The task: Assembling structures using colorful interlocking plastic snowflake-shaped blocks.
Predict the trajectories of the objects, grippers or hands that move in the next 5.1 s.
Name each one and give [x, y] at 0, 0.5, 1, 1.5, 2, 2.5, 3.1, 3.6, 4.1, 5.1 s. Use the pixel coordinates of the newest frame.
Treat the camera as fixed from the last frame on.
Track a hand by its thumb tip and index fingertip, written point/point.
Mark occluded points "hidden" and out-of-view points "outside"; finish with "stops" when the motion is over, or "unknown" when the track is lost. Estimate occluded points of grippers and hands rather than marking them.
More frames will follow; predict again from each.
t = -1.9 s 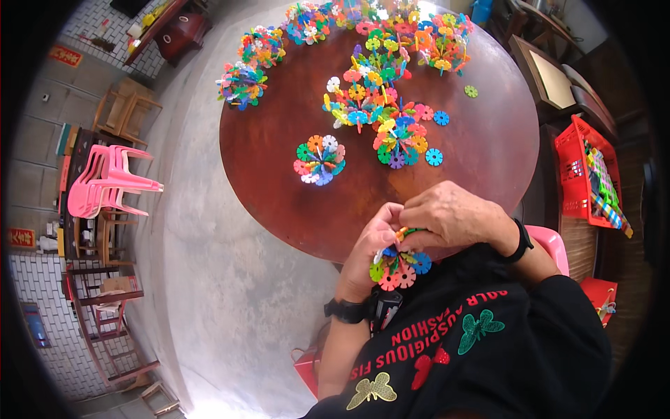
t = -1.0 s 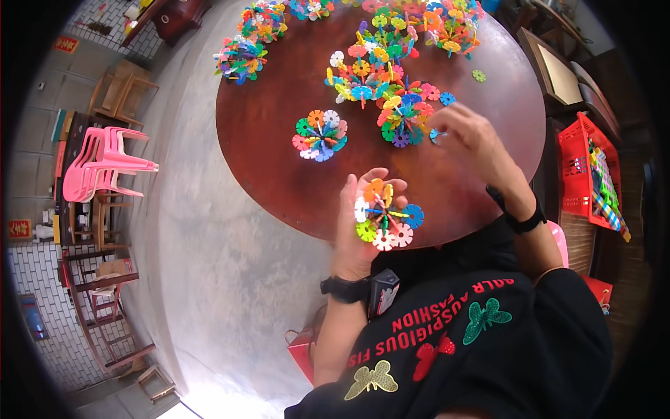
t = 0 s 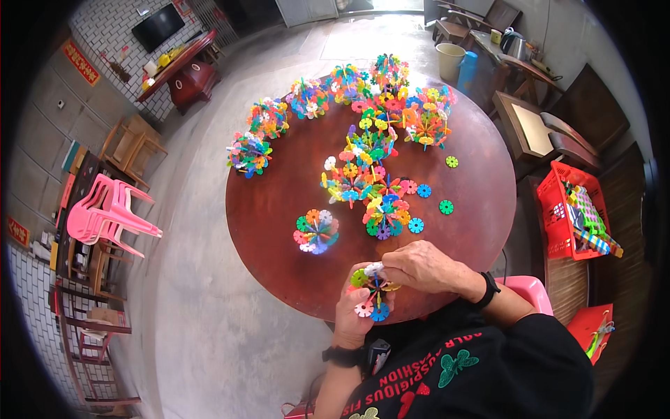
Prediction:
small snowflake block wheel with yellow and blue spokes: [375, 290] [357, 289] [348, 275] [421, 277] [478, 182] [521, 179] [510, 160] [502, 146] [430, 234] [421, 270]
light orange snowflake disc: [418, 235] [448, 210] [441, 178] stops
white snowflake disc: [374, 269] [359, 268] [343, 257] hidden hidden hidden hidden hidden [440, 211] hidden
lime green snowflake disc: [359, 278] [343, 277] [332, 266] [413, 262] hidden hidden hidden hidden [426, 211] [422, 246]
pale pink snowflake disc: [363, 309] [348, 307] hidden hidden hidden hidden hidden hidden [415, 246] hidden
blue snowflake disc: [379, 312] [361, 311] [358, 293] [426, 299] hidden hidden hidden hidden [427, 259] [419, 291]
left hand: [363, 288]/[373, 263] [350, 287]/[356, 262] [328, 271]/[344, 257] [422, 264]/[412, 238] [242, 290]/[240, 285] [301, 282]/[298, 271] [315, 294]/[311, 282] [310, 316]/[303, 303] [305, 268]/[292, 249] [418, 275]/[419, 240]
right hand: [385, 269]/[397, 267] [439, 206]/[444, 216] [444, 198]/[442, 182] [431, 259]/[434, 250] [495, 169]/[484, 169] [526, 181]/[518, 174] [516, 162]/[508, 157] [510, 147]/[502, 144] [447, 210]/[445, 213] [428, 251]/[436, 257]

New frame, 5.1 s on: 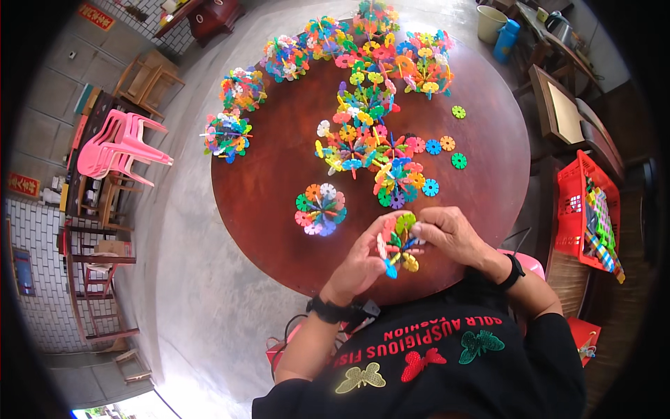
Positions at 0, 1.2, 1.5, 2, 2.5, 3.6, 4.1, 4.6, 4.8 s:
small snowflake block wheel with yellow and blue spokes: [400, 246] [351, 239] [393, 255] [377, 221] [353, 227] [335, 241] [331, 247] [331, 229] [334, 228]
lime green snowflake disc: [405, 222] [361, 217] [408, 246] hidden hidden [355, 239] [353, 243] [449, 179] [448, 179]
blue snowflake disc: [390, 269] [333, 258] [342, 244] [357, 221] hidden [314, 246] hidden hidden hidden
left hand: [389, 255]/[407, 212] [322, 229]/[352, 201] [386, 255]/[396, 216] [384, 246]/[383, 202] [345, 222]/[353, 198] [350, 236]/[347, 224] [349, 243]/[344, 228] [353, 231]/[340, 213] [356, 234]/[347, 210]
right hand: [414, 227]/[422, 234] [439, 203]/[437, 189] [419, 258]/[424, 226] [393, 217]/[410, 215] [363, 222]/[379, 216] [356, 250]/[367, 240] [358, 254]/[373, 246] [453, 183]/[462, 179] [448, 181]/[457, 174]

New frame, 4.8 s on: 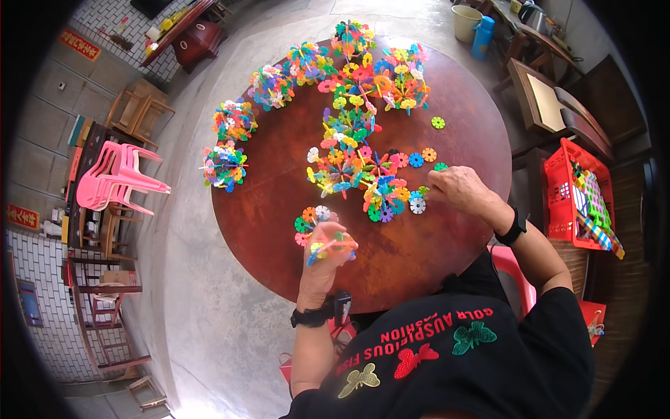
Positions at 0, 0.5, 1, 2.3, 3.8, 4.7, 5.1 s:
small snowflake block wheel with yellow and blue spokes: [330, 244] [316, 242] [356, 266] [374, 257] [355, 273] [343, 236] [350, 241]
salmon pink snowflake disc: hidden hidden hidden hidden [377, 273] [343, 227] [367, 228]
blue snowflake disc: hidden hidden [341, 269] hidden [345, 259] [330, 235] [339, 240]
left hand: [350, 247]/[340, 227] [335, 245]/[326, 227] [372, 280]/[373, 259] [384, 270]/[385, 251] [363, 276]/[372, 268] [351, 233]/[348, 219] [361, 242]/[357, 227]
right hand: [431, 189]/[438, 180] [424, 109]/[412, 90] [385, 135]/[374, 125] [282, 216]/[267, 217] [403, 182]/[406, 200] [369, 226]/[374, 221] [362, 235]/[375, 228]

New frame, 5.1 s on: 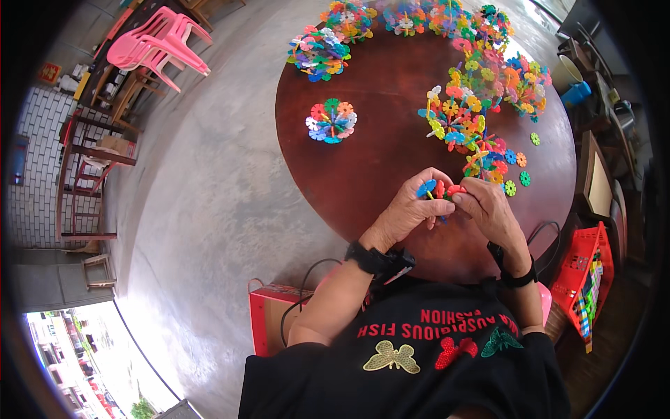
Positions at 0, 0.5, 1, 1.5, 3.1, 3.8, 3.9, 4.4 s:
small snowflake block wheel with yellow and blue spokes: [440, 196] [424, 190] [403, 180] [428, 209] [427, 196] [455, 212] stops
salmon pink snowflake disc: [456, 192] [475, 197] [468, 200] hidden [459, 203] stops
green snowflake disc: hidden hidden [413, 167] [444, 206] [470, 199] stops
blue snowflake disc: [426, 189] [411, 179] [383, 163] [419, 185] [450, 181] hidden hidden hidden
round snowflake block wheel with white petals: [331, 122] [331, 122] [331, 122] [331, 122] [331, 122] [331, 122] [331, 122] [346, 123]
left hand: [451, 202]/[450, 185] [436, 185]/[432, 176] [400, 154]/[412, 157] [432, 173]/[446, 183] [439, 189]/[441, 175] [304, 124]/[303, 128] [306, 121]/[305, 126] [328, 128]/[323, 120]
right hand: [454, 196]/[464, 195] [485, 198]/[486, 193] [471, 209]/[468, 201] [450, 205]/[458, 192] [471, 208]/[480, 207] [478, 199]/[488, 204] [477, 200]/[488, 205] [486, 203]/[495, 209]

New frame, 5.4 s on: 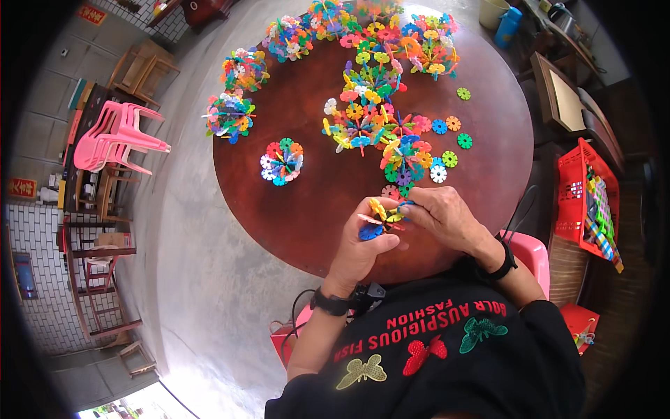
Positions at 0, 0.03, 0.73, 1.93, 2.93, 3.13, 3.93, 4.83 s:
small snowflake block wheel with yellow and blue spokes: [380, 220] [379, 220] [315, 204] [325, 210] [325, 210] [327, 209] [344, 211] [340, 209]
blue snowflake disc: [406, 204] [406, 205] [444, 173] [426, 189] stops
mostly pink snowflake block cluster: [405, 126] [405, 126] [405, 126] [467, 98] [501, 76] stops
round multicolored snowflake block wheel: [406, 160] [406, 160] [406, 160] [406, 160] [406, 160] [406, 160] [391, 203] [390, 202]
left hand: [396, 230]/[395, 200] [394, 231]/[394, 201] [331, 208]/[327, 190] [341, 206]/[335, 193] [341, 209]/[333, 195] [344, 208]/[336, 194] [356, 213]/[353, 197] [353, 210]/[351, 195]
right hand: [404, 206]/[418, 206] [402, 208]/[416, 207] [442, 178]/[452, 175] [484, 97]/[480, 87] [515, 81]/[519, 84] [499, 92]/[498, 95] [411, 181]/[409, 175] [431, 131]/[424, 122]

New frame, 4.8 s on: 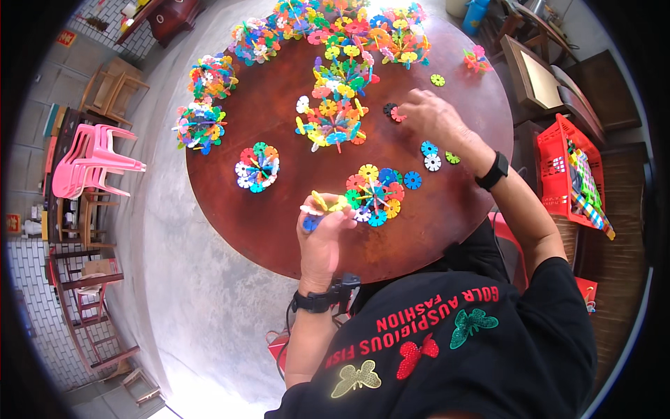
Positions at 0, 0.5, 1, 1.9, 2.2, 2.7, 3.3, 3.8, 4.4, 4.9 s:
mostly pink snowflake block cluster: [475, 60] [475, 60] [475, 60] [475, 60] [475, 60] [418, 78] [317, 214] [333, 218] [331, 222] [336, 225]
red-orange snowflake disc: hidden hidden [404, 142] [467, 96] [475, 80] [438, 107] [366, 204] [347, 187] [352, 186] [356, 188]
left hand: [338, 209]/[334, 194] [338, 208]/[333, 193] [340, 210]/[334, 195] [333, 206]/[314, 196] [336, 214]/[313, 189] [337, 214]/[313, 188] [295, 211]/[310, 172] [323, 209]/[331, 173] [304, 201]/[336, 182] [317, 200]/[346, 187]
right hand: [410, 121]/[402, 113] [399, 148]/[389, 142] [405, 137]/[410, 128] [471, 93]/[467, 88] [479, 73]/[475, 61] [448, 102]/[437, 94] [374, 197]/[356, 186] [355, 178]/[352, 172] [361, 183]/[359, 176] [367, 186]/[366, 182]

